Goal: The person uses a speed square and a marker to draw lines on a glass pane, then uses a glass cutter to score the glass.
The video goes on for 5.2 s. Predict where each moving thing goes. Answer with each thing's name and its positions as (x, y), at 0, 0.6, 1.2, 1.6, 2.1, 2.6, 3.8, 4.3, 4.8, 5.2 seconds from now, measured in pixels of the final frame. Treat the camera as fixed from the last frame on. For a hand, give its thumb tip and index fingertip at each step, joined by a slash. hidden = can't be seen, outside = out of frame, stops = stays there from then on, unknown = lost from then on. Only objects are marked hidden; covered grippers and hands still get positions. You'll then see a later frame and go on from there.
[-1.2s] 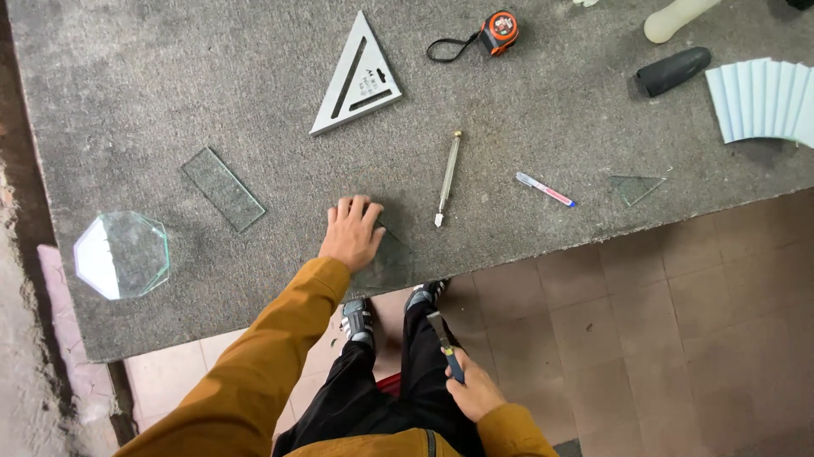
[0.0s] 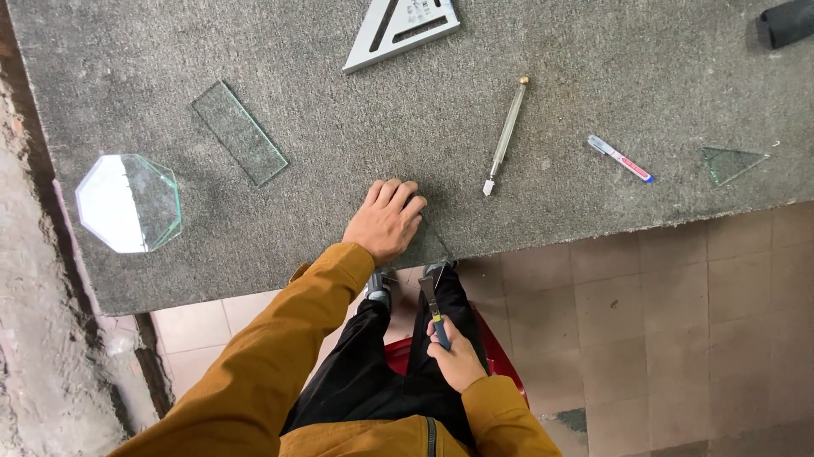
blue-handled pliers: (436, 317) (429, 323) (430, 327) (479, 346) (630, 274) (730, 180) (610, 236) (627, 133) (653, 90) (651, 88)
clear polygonal glass pane: (422, 254) (419, 256) (417, 252) (417, 249) (420, 234) (399, 236) (425, 226) (395, 228) (500, 249) (515, 193)
triangular glass offcut: hidden hidden (419, 282) (467, 300) (641, 215) (735, 122) stops
left hand: (420, 218)/(420, 203) (428, 222)/(426, 206) (428, 220)/(427, 206) (431, 218)/(432, 204) (425, 217)/(429, 194) (391, 285)/(392, 286) (437, 260)/(389, 214) (373, 219)/(373, 210) (444, 253)/(446, 228) (476, 230)/(474, 204)
right hand: (434, 348)/(430, 338) (426, 349)/(426, 343) (425, 350)/(430, 345) (471, 363)/(470, 357) (609, 301)/(617, 297) (724, 194)/(717, 192) (628, 268)/(596, 249) (624, 157)/(640, 160) (666, 74)/(662, 57) (695, 207)/(542, 148)

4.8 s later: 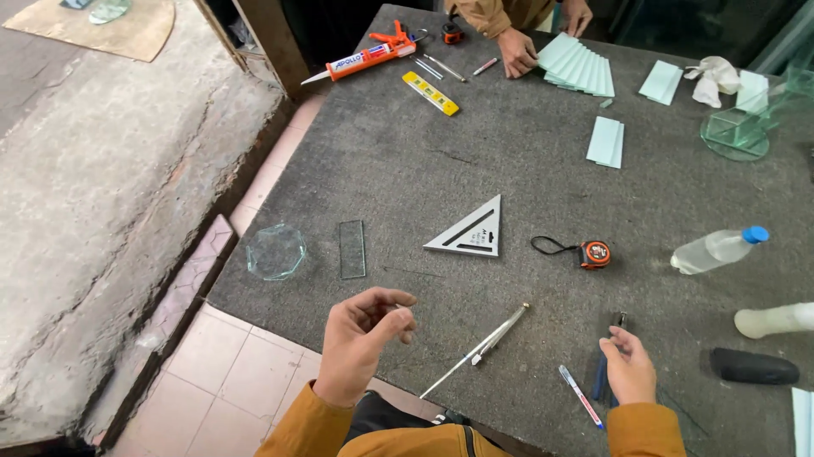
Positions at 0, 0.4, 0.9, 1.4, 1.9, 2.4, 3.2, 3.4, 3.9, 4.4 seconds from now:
clear polygonal glass pane: (430, 328) (445, 311) (415, 275) (431, 305) (444, 306) stops
pen-shaped glass cutter: (501, 333) (501, 333) (501, 333) (501, 333) (499, 329) (536, 367) (459, 349) stops
silver speed square: (474, 231) (474, 231) (474, 231) (474, 231) (474, 231) (476, 229) (441, 310) (440, 316) (440, 318) (443, 312)
left hand: (408, 310)/(414, 305) (417, 297)/(422, 294) (375, 258)/(404, 263) (408, 302)/(408, 295) (415, 299)/(408, 273) (459, 255)/(463, 254) (409, 342)/(422, 337) (403, 345)/(417, 308) (397, 343)/(416, 313) (417, 349)/(427, 308)
right hand: (605, 341)/(610, 331) (503, 347)/(475, 312) (431, 294)/(411, 278) (466, 340)/(463, 317) (491, 328)/(499, 345) (525, 377)/(520, 379) (445, 343)/(434, 366) (444, 347)/(431, 359) stops

